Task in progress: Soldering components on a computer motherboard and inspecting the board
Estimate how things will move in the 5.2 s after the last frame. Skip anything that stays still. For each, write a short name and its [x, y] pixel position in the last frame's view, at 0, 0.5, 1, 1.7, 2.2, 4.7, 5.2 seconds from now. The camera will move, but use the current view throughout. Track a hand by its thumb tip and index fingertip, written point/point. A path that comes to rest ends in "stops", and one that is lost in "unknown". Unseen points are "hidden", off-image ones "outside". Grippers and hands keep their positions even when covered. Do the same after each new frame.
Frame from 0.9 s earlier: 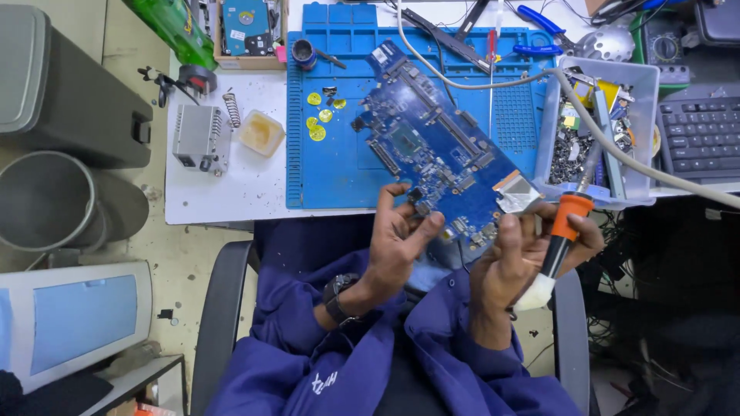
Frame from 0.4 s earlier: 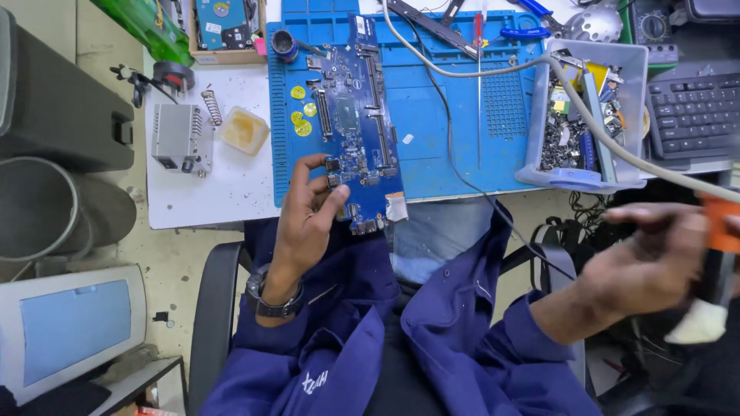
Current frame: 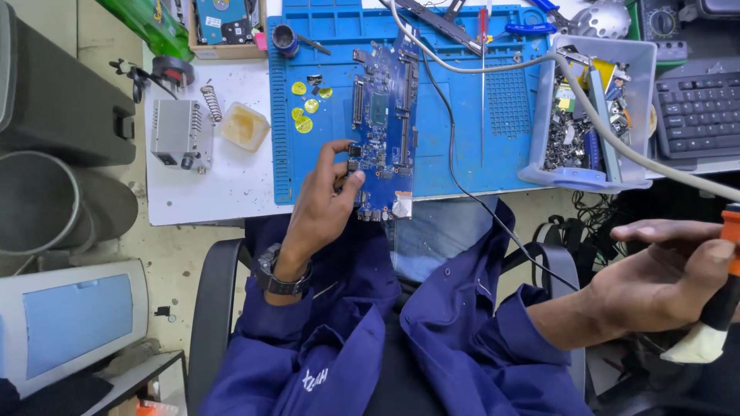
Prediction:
blue motherboard: [385, 129] [375, 136] [376, 154] stops
orange and black soldering iron: [726, 260] [693, 233] [598, 208] [281, 101] [225, 32] [196, 54] [196, 54]
thin metal tweezers: hidden hidden [350, 225] [354, 229] [219, 230] [268, 214] [267, 214]
left hand: [359, 171]/[356, 147] [353, 174]/[334, 147] [398, 231]/[398, 194] [392, 228]/[387, 213] [287, 174]/[257, 154] [315, 183]/[292, 178] [315, 183]/[293, 176]
right hand: [716, 245]/[667, 235] [673, 233]/[694, 231] [582, 205]/[593, 201] [228, 142]/[206, 112] [179, 58]/[152, 32] outside unknown

